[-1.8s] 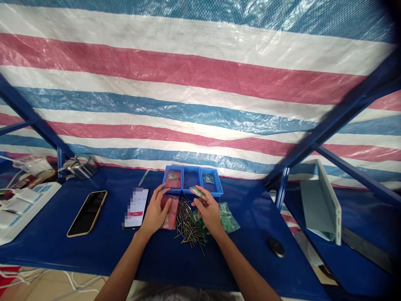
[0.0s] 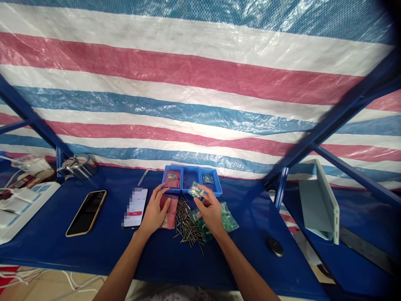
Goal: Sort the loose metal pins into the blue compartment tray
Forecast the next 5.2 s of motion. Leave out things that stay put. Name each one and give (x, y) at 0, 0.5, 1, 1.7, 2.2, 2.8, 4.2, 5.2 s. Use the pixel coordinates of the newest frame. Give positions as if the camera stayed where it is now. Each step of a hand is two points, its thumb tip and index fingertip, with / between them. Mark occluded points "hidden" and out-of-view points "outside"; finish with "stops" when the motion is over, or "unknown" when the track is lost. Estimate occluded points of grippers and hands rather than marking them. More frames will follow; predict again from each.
small green parts bag: (197, 191) (196, 191) (199, 195) (193, 197) (195, 202) (197, 200) (208, 181) (208, 181)
right hand: (196, 198)/(198, 187) (194, 200)/(198, 188) (198, 195)/(205, 190) (196, 198)/(192, 194) (195, 202)/(191, 199) (195, 200)/(197, 195) unknown

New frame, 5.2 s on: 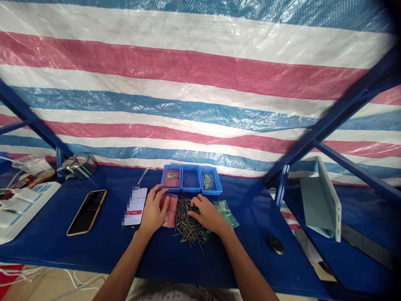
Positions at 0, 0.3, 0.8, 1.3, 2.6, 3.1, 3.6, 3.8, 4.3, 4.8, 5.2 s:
small green parts bag: hidden hidden (196, 206) (199, 200) (201, 198) (195, 193) (194, 194) (195, 195) (194, 196) (198, 196) (199, 188)
left hand: (167, 198)/(168, 190) (172, 205)/(175, 203) stops
right hand: (191, 212)/(193, 209) (192, 209)/(195, 209) (197, 197)/(198, 202) (203, 191)/(204, 195) (206, 189)/(207, 191) (202, 192)/(199, 190) (198, 194)/(200, 196) (199, 193)/(200, 191) (198, 195)/(200, 193) (201, 191)/(201, 195) (202, 190)/(203, 191)

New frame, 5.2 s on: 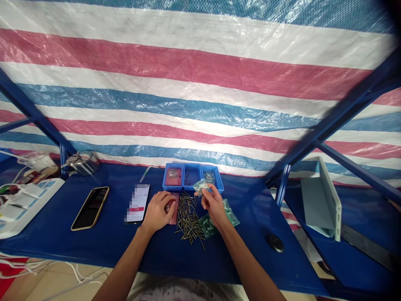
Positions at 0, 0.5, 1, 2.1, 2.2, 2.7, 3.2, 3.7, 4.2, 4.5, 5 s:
small green parts bag: (200, 186) (198, 189) (198, 186) (198, 189) (198, 188) (199, 189) (199, 189) (201, 189) (203, 184) (201, 188) (209, 180)
right hand: (204, 188)/(204, 189) (203, 189)/(203, 187) (201, 192)/(199, 190) (198, 194)/(200, 183) (197, 195)/(201, 182) (196, 195)/(201, 184) (197, 195)/(202, 184) (201, 191)/(203, 193) (204, 188)/(207, 198) (204, 189)/(205, 189) (207, 191)/(205, 182)

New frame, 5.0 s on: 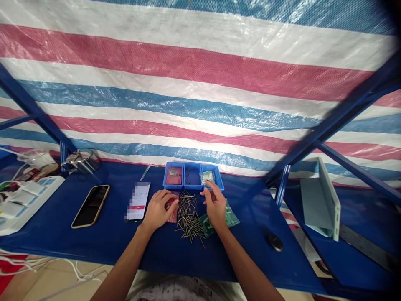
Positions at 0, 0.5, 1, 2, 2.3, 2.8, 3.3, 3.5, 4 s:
pink parts bag: (172, 207) (172, 207) (172, 207) (174, 209) (180, 203) (191, 198) (197, 188) (196, 187) (192, 201)
left hand: (176, 200)/(177, 199) (176, 200)/(176, 199) (175, 199)/(177, 198) (175, 200)/(180, 193) (173, 199)/(178, 190) (176, 200)/(179, 186) (175, 199)/(179, 191) (176, 199)/(179, 191) (176, 200)/(177, 188)
right hand: (207, 189)/(206, 181) (208, 188)/(204, 187) (187, 205)/(191, 199) (179, 210)/(176, 208) (188, 202)/(181, 202) (196, 197)/(191, 197) (202, 189)/(203, 188) (201, 189)/(202, 190) (198, 194)/(197, 199)

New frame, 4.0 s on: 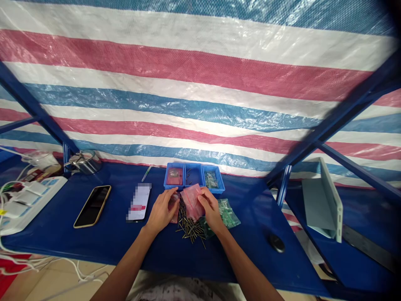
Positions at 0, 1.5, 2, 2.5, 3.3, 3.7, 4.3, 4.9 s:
pink parts bag: (193, 201) (186, 196) (186, 195) (187, 194) (176, 174) stops
pink parts bag: hidden hidden hidden hidden (172, 205) (172, 205) (173, 203) (188, 193)
left hand: (177, 200)/(178, 189) (178, 201)/(178, 201) (177, 200)/(175, 188) (179, 202)/(182, 200) (172, 178)/(175, 177) (177, 184)/(177, 180) (174, 208)/(175, 203) (175, 196)/(176, 186)
right hand: (199, 194)/(198, 199) (193, 196)/(192, 198) (192, 196)/(191, 200) (193, 196)/(190, 197) (198, 192)/(197, 187) (193, 197)/(190, 198) (188, 206)/(184, 202) (195, 195)/(194, 194)

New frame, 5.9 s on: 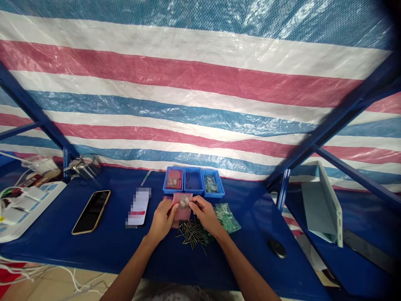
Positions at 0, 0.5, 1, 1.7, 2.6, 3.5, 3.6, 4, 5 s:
pink parts bag: (182, 207) (184, 204) (187, 197) (187, 203) (185, 205) (176, 179) stops
left hand: (177, 205)/(177, 213) (176, 206)/(179, 215) (178, 209)/(184, 201) (175, 208)/(182, 196) (180, 207)/(181, 204) (172, 179)/(172, 175) (178, 183)/(180, 181) (183, 185)/(183, 183) (176, 225)/(178, 217)
right hand: (191, 203)/(189, 205) (195, 199)/(193, 199) (197, 198)/(194, 199) (199, 200)/(193, 199) (194, 202)/(193, 198) (198, 199)/(193, 192) (197, 199)/(193, 192) (197, 199)/(192, 195) (193, 202)/(188, 203)

